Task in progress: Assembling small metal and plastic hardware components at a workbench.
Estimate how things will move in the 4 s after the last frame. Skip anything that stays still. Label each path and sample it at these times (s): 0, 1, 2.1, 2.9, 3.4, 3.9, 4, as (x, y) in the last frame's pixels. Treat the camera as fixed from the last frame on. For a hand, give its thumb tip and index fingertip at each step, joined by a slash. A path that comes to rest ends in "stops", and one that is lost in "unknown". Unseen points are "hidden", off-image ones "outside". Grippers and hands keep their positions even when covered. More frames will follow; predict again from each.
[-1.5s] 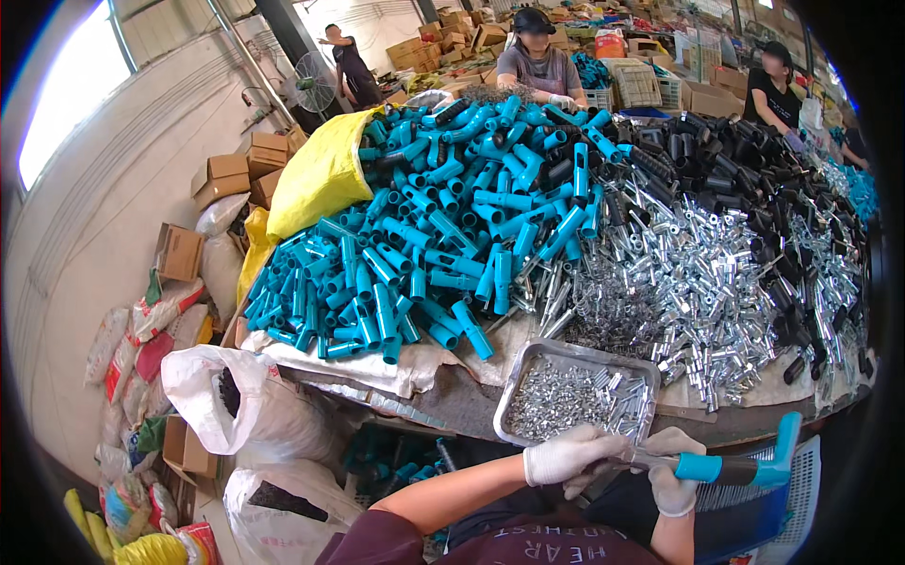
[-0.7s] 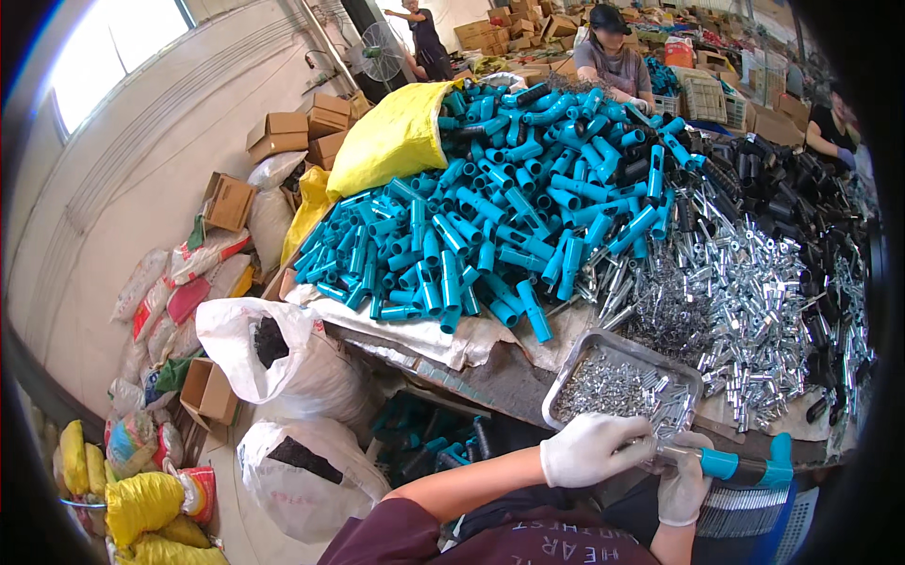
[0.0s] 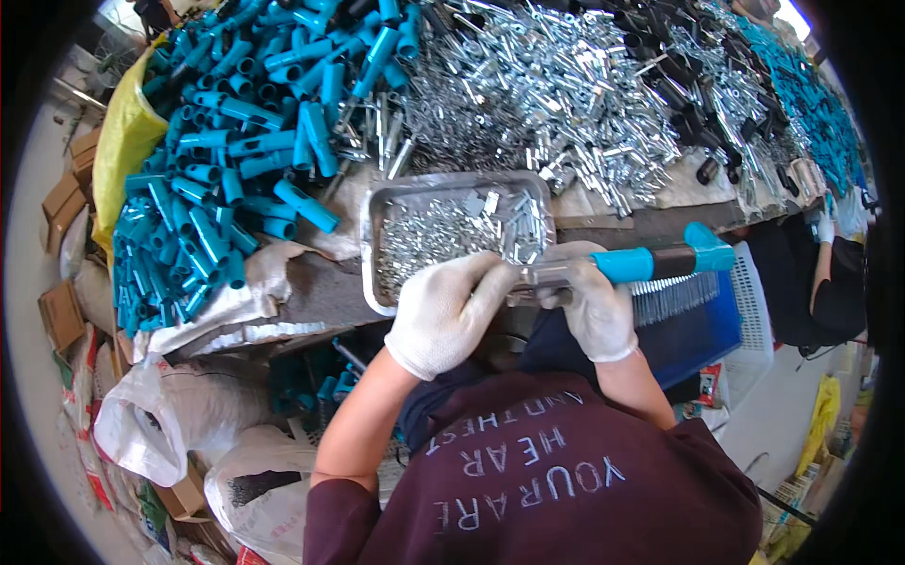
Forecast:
teal and black pistol-grip tool: (653, 263) (543, 338) hidden hidden hidden hidden hidden
left hand: (503, 298)/(501, 261) (469, 340)/(474, 327) (417, 300)/(423, 290) (410, 299)/(422, 289) (414, 291)/(425, 279) (441, 325)/(435, 312) (462, 324)/(456, 309)
right hand: (576, 258)/(555, 247) (579, 352)/(564, 324) (490, 337)/(499, 329) (507, 340)/(508, 331) (489, 336)/(493, 329) (465, 347)/(467, 329) (478, 338)/(477, 316)

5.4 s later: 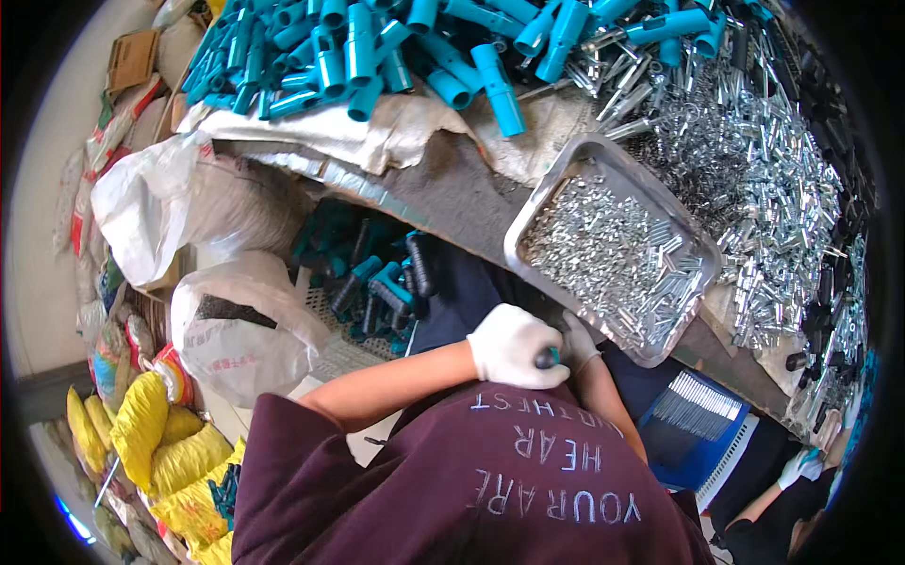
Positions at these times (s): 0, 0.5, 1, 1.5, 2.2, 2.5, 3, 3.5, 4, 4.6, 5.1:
teal and black pistol-grip tool: (547, 357) (376, 335) (423, 273) hidden hidden hidden hidden hidden hidden hidden hidden
thin steel piston rod: hidden hidden hidden hidden (450, 117) (451, 127) (463, 122) (467, 124) (617, 228) hidden hidden
steel barrel tube: hidden hidden hidden hidden hidden hidden hidden (851, 337) (643, 298) (622, 306) (494, 151)
left hand: (555, 376)/(544, 360) (361, 352)/(366, 332) (420, 287)/(416, 282) (610, 127)/(597, 108) (450, 143)/(458, 144) (454, 138)/(460, 146) (462, 141)/(460, 147) (466, 149)/(467, 153) (637, 263)/(642, 256) (611, 319)/(624, 293) (493, 160)/(494, 182)
right hand: (572, 336)/(557, 335) (585, 313)/(566, 311) (586, 327)/(566, 321) (627, 384)/(604, 377) (829, 342)/(831, 348) (833, 316)/(830, 332) (834, 317)/(832, 336) (851, 321)/(854, 322) (618, 332)/(636, 297) (658, 319)/(640, 302) (655, 140)/(646, 110)

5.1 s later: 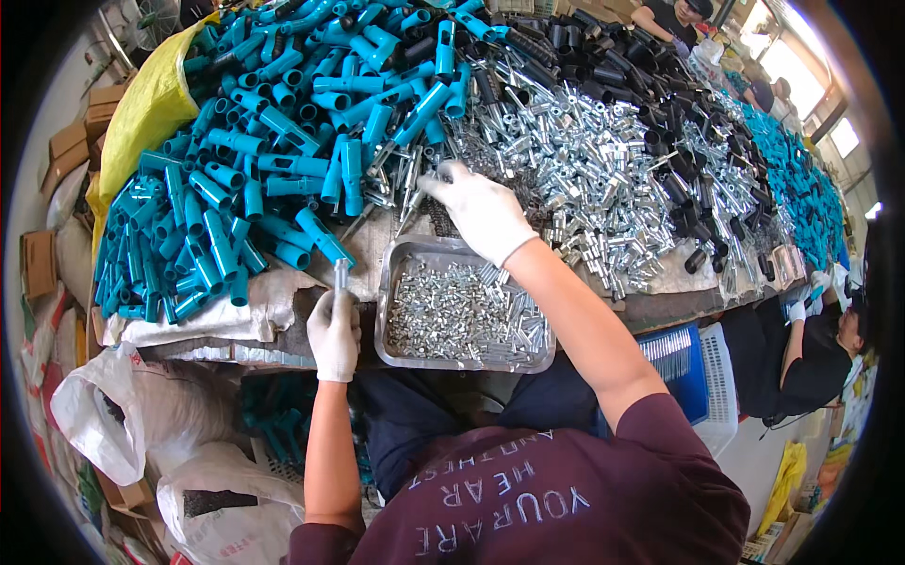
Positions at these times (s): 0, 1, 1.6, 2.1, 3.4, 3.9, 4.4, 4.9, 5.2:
steel barrel tube: (341, 285) (347, 286) (432, 343) (415, 332) (399, 331) (468, 358) (453, 358) (458, 356) (465, 345)
shiny metal cylindrical fitting: hidden (595, 141) (524, 304) (444, 307) (403, 299) (501, 327) (484, 336) (487, 336) (496, 325)
slim metal pin with spring: hidden hidden hidden hidden (664, 318) (536, 326) (529, 318) (528, 308) (518, 310)
left hand: (343, 292)/(353, 307) (343, 295)/(353, 310) (444, 357)/(438, 328) (428, 333)/(424, 313) (423, 336)/(422, 337) (492, 367)/(481, 364) (455, 360)/(458, 353) (468, 359)/(465, 354) (471, 345)/(468, 358)
right hand: (448, 207)/(432, 190) (581, 143)/(592, 135) (514, 325)/(503, 303) (531, 395)/(514, 364) (669, 320)/(659, 318) (547, 320)/(533, 316) (572, 292)/(557, 290) (534, 306)/(519, 299) (527, 301)/(499, 301)

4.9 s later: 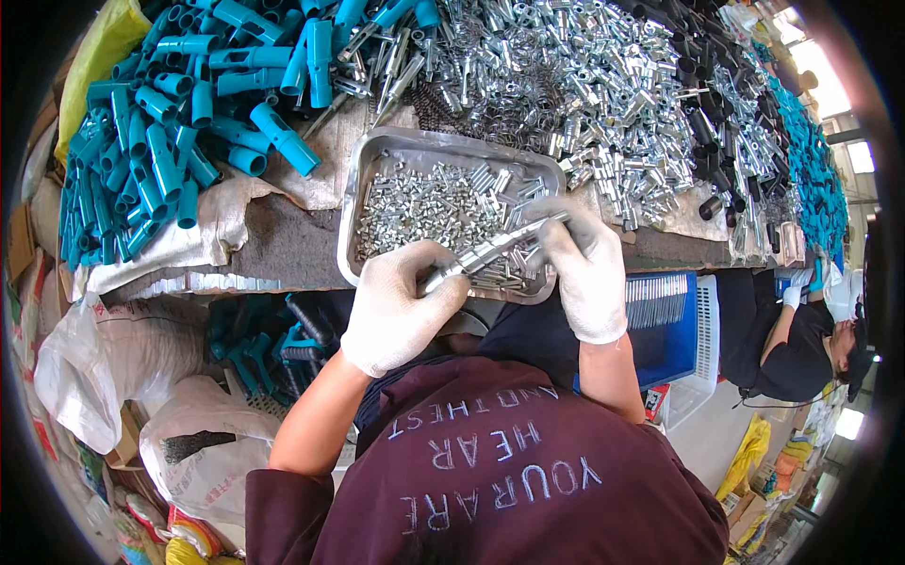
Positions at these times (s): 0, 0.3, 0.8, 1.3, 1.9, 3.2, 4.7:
steel barrel tube: (443, 278) (452, 266) (438, 241) (440, 234) (441, 265) hidden (551, 271)
shiny metal cylindrical fitting: (481, 256) (493, 243) (466, 221) (473, 214) (479, 249) hidden hidden
slotted teal plastic sleeve: (396, 10) (396, 10) (396, 10) (360, 44) (568, 221) (438, 205) (594, 203)
left hand: (455, 284)/(452, 276) (460, 266)/(455, 281) (447, 237)/(440, 245) (454, 232)/(450, 242) (444, 273)/(439, 276) (434, 240)/(428, 220) (477, 227)/(475, 217)
right hand: (543, 225)/(524, 215) (534, 218)/(498, 214) (475, 90)/(486, 59) (347, 73)/(347, 74) (594, 202)/(592, 191) (504, 223)/(511, 215) (619, 205)/(584, 194)

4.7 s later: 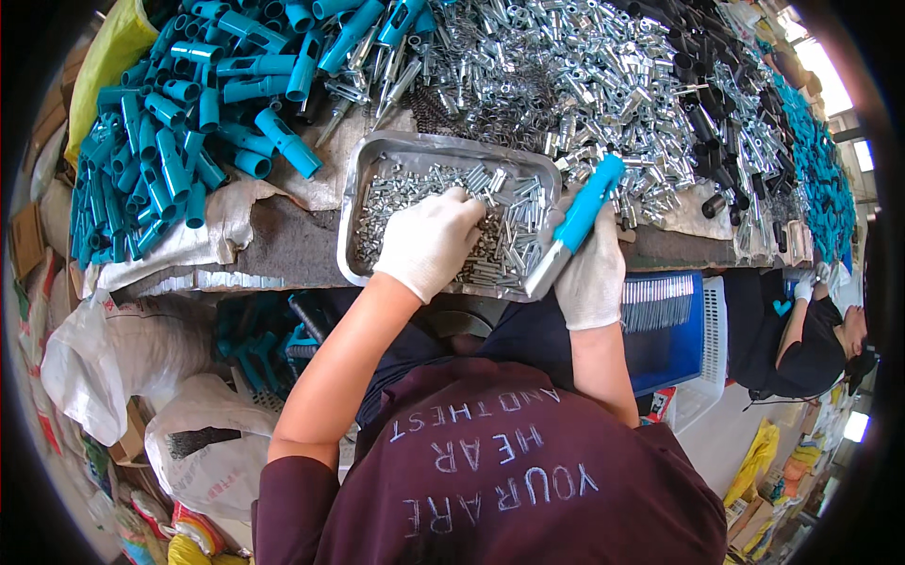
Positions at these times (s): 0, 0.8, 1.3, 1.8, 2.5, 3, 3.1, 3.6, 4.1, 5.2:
steel barrel tube: (547, 270) (523, 325) (521, 319) (543, 309) (539, 317) (543, 318) (551, 326) (532, 351) hidden (594, 273)
slotted teal plastic sleeve: (590, 202) (516, 230) (529, 222) (536, 226) (530, 228) (538, 232) (545, 239) (548, 248) (586, 189) (603, 186)
left hand: (475, 228)/(472, 217) (512, 239)/(496, 238) (529, 221)/(506, 230) (486, 226)/(474, 227) (493, 219)/(496, 209) (505, 237)/(499, 235) (513, 244)/(502, 241) (502, 252)/(505, 232) (540, 261)/(512, 293) (468, 179)/(490, 160)
right hand: (615, 204)/(580, 193) (536, 237)/(501, 210) (547, 227)/(511, 203) (538, 230)/(519, 217) (547, 217)/(514, 232) (553, 219)/(514, 234) (560, 224)/(519, 242) (541, 239)/(499, 272) (583, 193)/(543, 182) (612, 198)/(569, 194)

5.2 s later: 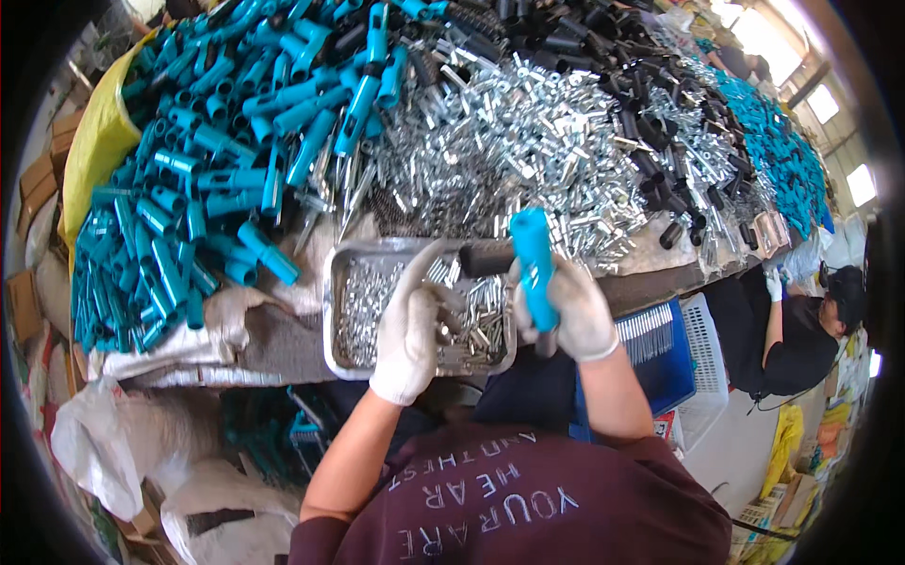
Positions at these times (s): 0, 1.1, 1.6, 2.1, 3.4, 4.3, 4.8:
steel barrel tube: (546, 340) hidden (516, 402) (516, 390) (493, 386) stops
slotted teal plastic sleeve: (534, 268) (472, 363) (466, 326) (488, 336) (470, 336) (471, 337) (459, 330)
black grip sleeve: (486, 260) (443, 294) (429, 274) (467, 290) (460, 310) (464, 315) (448, 301)
teal and black angled handle: hidden hidden hidden hidden (154, 71) (166, 76) (231, 98)
left hand: (419, 283)/(442, 256) (450, 304)/(431, 243) (435, 274)/(426, 235) (450, 294)/(450, 254) (419, 222)/(420, 194) (172, 97)/(161, 112) (188, 120)/(191, 107)
right hand: (550, 272)/(515, 274) (478, 369)/(466, 372) (479, 346)/(464, 356) (492, 304)/(472, 336) (462, 318)/(445, 315) (469, 316)/(445, 324) (451, 308)/(445, 322)

